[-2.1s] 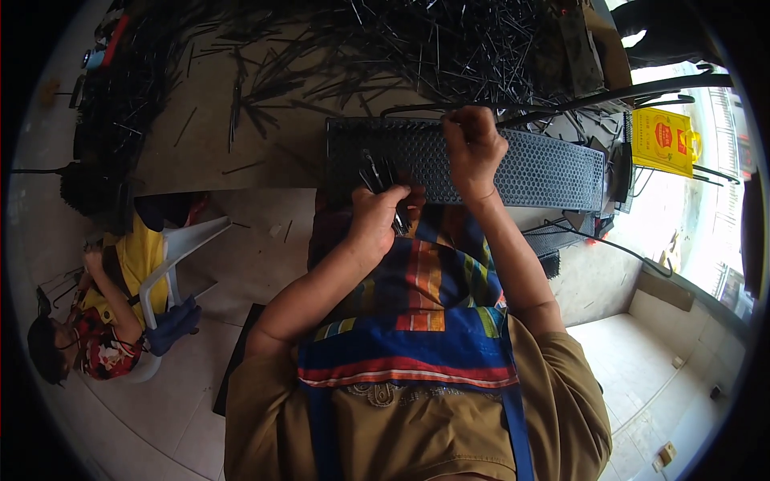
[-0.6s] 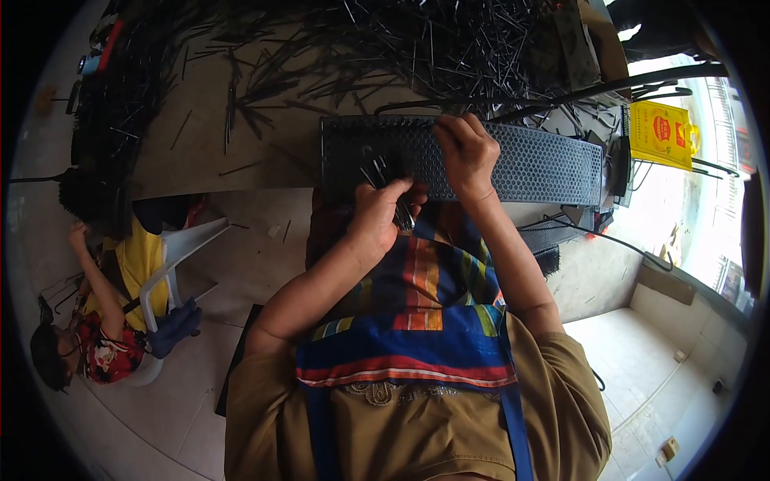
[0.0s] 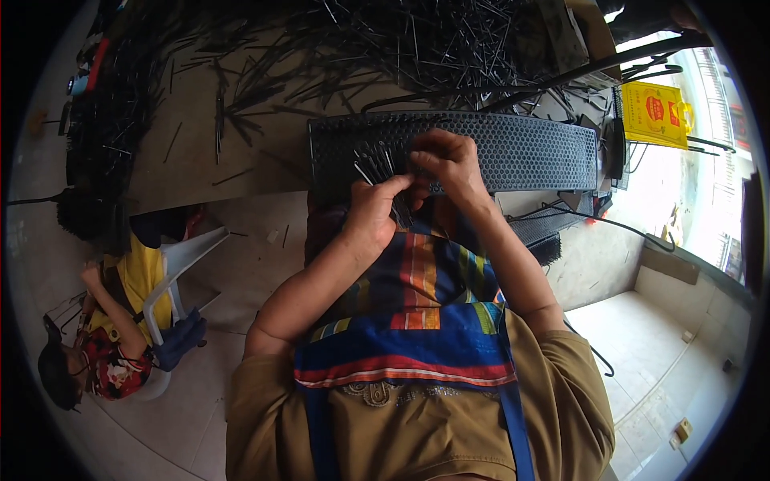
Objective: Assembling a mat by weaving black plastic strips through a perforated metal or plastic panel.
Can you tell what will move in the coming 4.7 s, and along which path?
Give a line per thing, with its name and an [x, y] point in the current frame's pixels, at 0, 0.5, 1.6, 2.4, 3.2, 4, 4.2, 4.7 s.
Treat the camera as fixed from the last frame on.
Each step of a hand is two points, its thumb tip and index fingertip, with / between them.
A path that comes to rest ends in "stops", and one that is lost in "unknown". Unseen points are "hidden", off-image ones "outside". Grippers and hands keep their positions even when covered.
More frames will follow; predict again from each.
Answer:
bundle of black plastic strips: [381, 178] [381, 180] [384, 176] [389, 179] [393, 177] [403, 198] [407, 205] [395, 207]
left hand: [409, 174]/[413, 169] [408, 181]/[412, 178] [412, 179]/[414, 174] [418, 181]/[418, 172] [417, 180]/[419, 173] [436, 210]/[434, 192] [436, 212]/[433, 192] [425, 203]/[427, 190]
right hand: [423, 149]/[423, 138] [440, 121]/[443, 116] [446, 119]/[451, 115] [430, 153]/[431, 145] [441, 132]/[440, 126] [413, 185]/[406, 184] [416, 191]/[411, 180] [449, 201]/[453, 178]

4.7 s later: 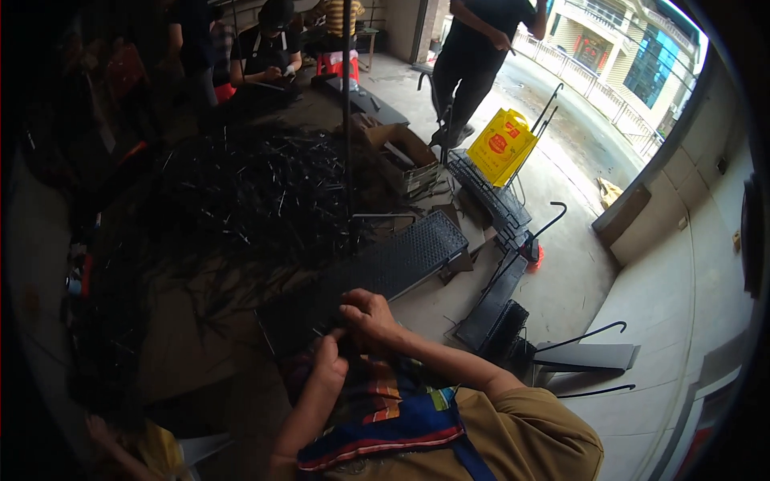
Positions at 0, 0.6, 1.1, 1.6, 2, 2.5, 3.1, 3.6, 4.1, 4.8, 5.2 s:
bundle of black plastic strips: [328, 338] [319, 324] [316, 331] [318, 332] [317, 333] [312, 336] [283, 352] [279, 356] [275, 354] stops
single black plastic strip: hidden hidden [342, 306] [337, 267] [332, 269] [332, 268] hidden hidden hidden hidden hidden
left hand: [344, 326]/[344, 319] [330, 317]/[334, 314] [333, 325]/[334, 320] [331, 327]/[333, 322] [330, 329]/[334, 329] [323, 331]/[326, 328] [299, 341]/[294, 336] [291, 347]/[285, 342] [288, 342]/[284, 338] stops
right hand: [343, 308]/[344, 298] [329, 313]/[328, 298] [345, 288]/[346, 287] [343, 262]/[343, 259] [336, 266]/[335, 260] [336, 266]/[336, 262] [294, 304]/[293, 300] [266, 306]/[262, 301] [279, 319]/[277, 315] [267, 300]/[264, 296] [268, 307]/[265, 301]

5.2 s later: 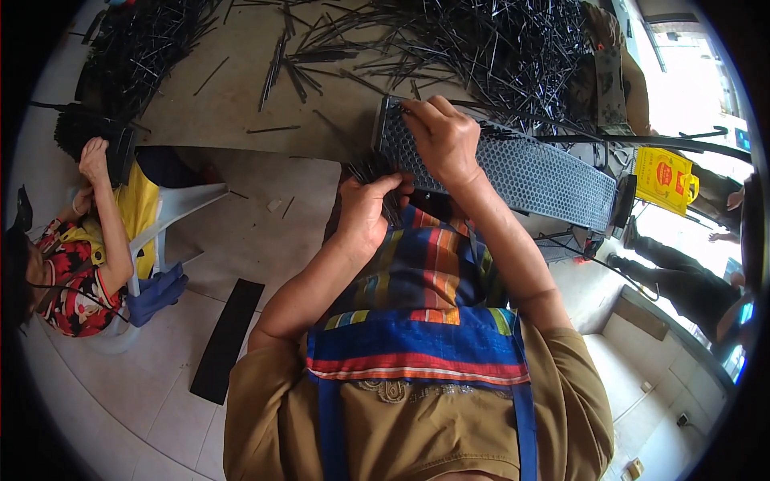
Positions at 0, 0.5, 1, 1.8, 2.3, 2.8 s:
right hand: [409, 119]/[411, 108] [443, 106]/[445, 103] [432, 111]/[434, 108] [414, 149]/[415, 144] [434, 114]/[435, 108] [430, 121]/[429, 114]

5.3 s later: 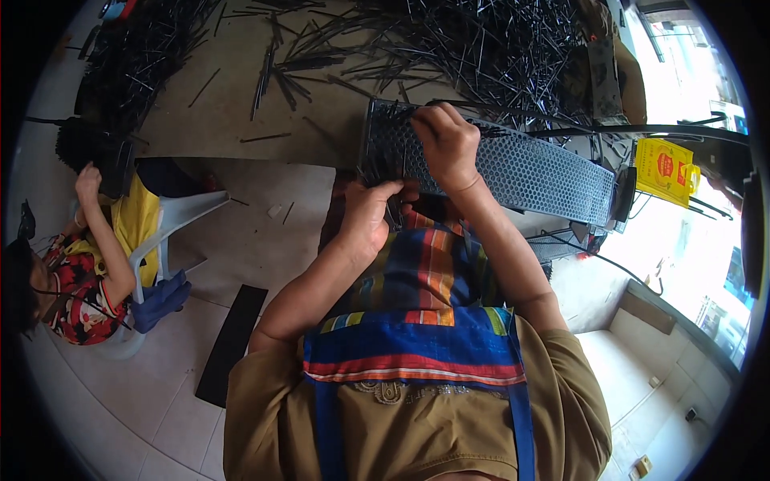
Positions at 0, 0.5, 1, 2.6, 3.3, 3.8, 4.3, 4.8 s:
single black plastic strip: hidden [427, 156] [435, 123] hidden hidden hidden hidden hidden
single black plastic strip: hidden hidden hidden hidden [444, 155] [447, 125] [430, 126] [429, 118]
left hand: [403, 182]/[404, 173] [409, 178]/[409, 169] [407, 184]/[412, 179] [423, 192]/[426, 179] [416, 180]/[415, 168] stops
right hand: [421, 122]/[425, 117] [436, 133]/[437, 129] [442, 122]/[446, 121] [441, 162]/[442, 150] [467, 134]/[477, 126] [454, 123]/[460, 117] [439, 131]/[440, 125] [437, 124]/[438, 115]

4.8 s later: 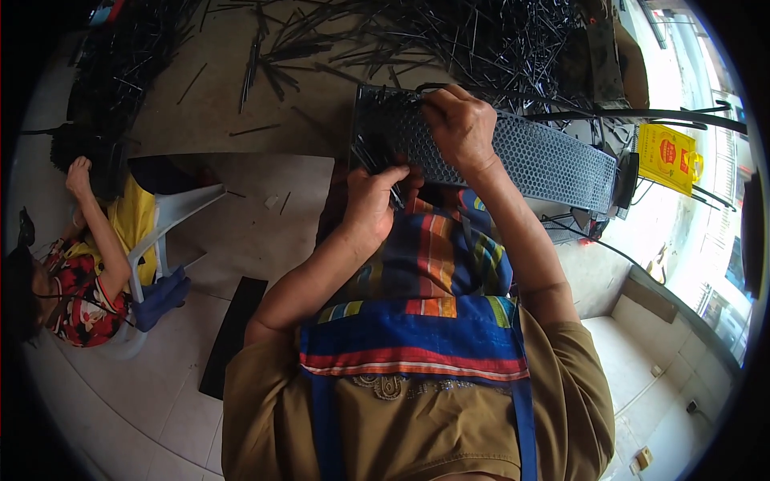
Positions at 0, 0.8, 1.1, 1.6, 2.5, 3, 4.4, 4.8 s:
bundle of black plastic strips: [375, 164] [379, 160] [382, 162] [381, 163] [389, 162] [387, 163] [393, 158] [395, 162]
left hand: [406, 167]/[406, 160] [409, 167]/[411, 158] [413, 167]/[409, 161] [413, 168]/[410, 161] [415, 168]/[414, 161] [416, 170]/[414, 163] [421, 168]/[422, 159] [418, 170]/[420, 159]
right hand: [429, 109]/[429, 99] [462, 105]/[468, 98] [443, 104]/[444, 99] [436, 109]/[436, 101] [467, 104]/[471, 98] [450, 108]/[448, 100] [437, 141]/[438, 138] [470, 104]/[475, 101]

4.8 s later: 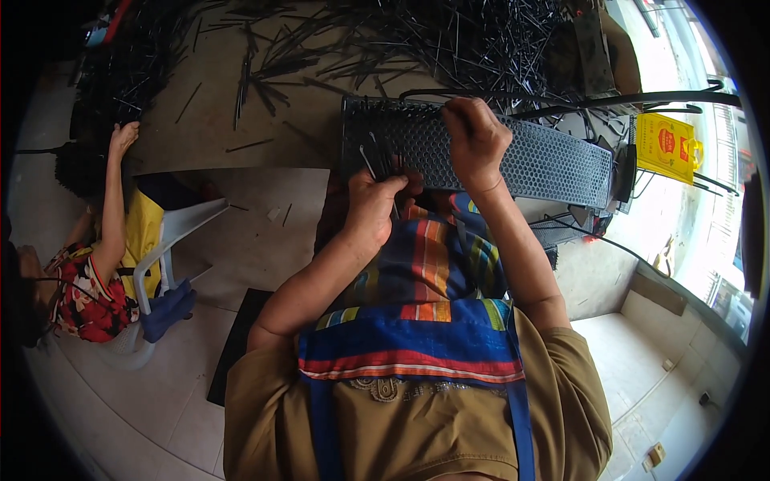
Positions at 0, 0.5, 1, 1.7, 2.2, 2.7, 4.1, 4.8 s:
bundle of black plastic strips: [381, 170] [379, 167] [380, 170] [382, 167] [389, 169] [400, 168] [405, 171] [406, 170]
left hand: [404, 177]/[406, 165] [404, 174]/[403, 167] [404, 176]/[406, 170] [409, 171]/[412, 166] [415, 173]/[416, 166] [420, 175]/[422, 163] [425, 178]/[428, 172] [426, 174]/[429, 171]
right hand: [450, 107]/[453, 104] [429, 119]/[431, 111] [432, 119]/[433, 111] [460, 115]/[467, 110] [438, 129]/[439, 115] [469, 107]/[474, 104] [472, 117]/[476, 116] [459, 139]/[461, 127]

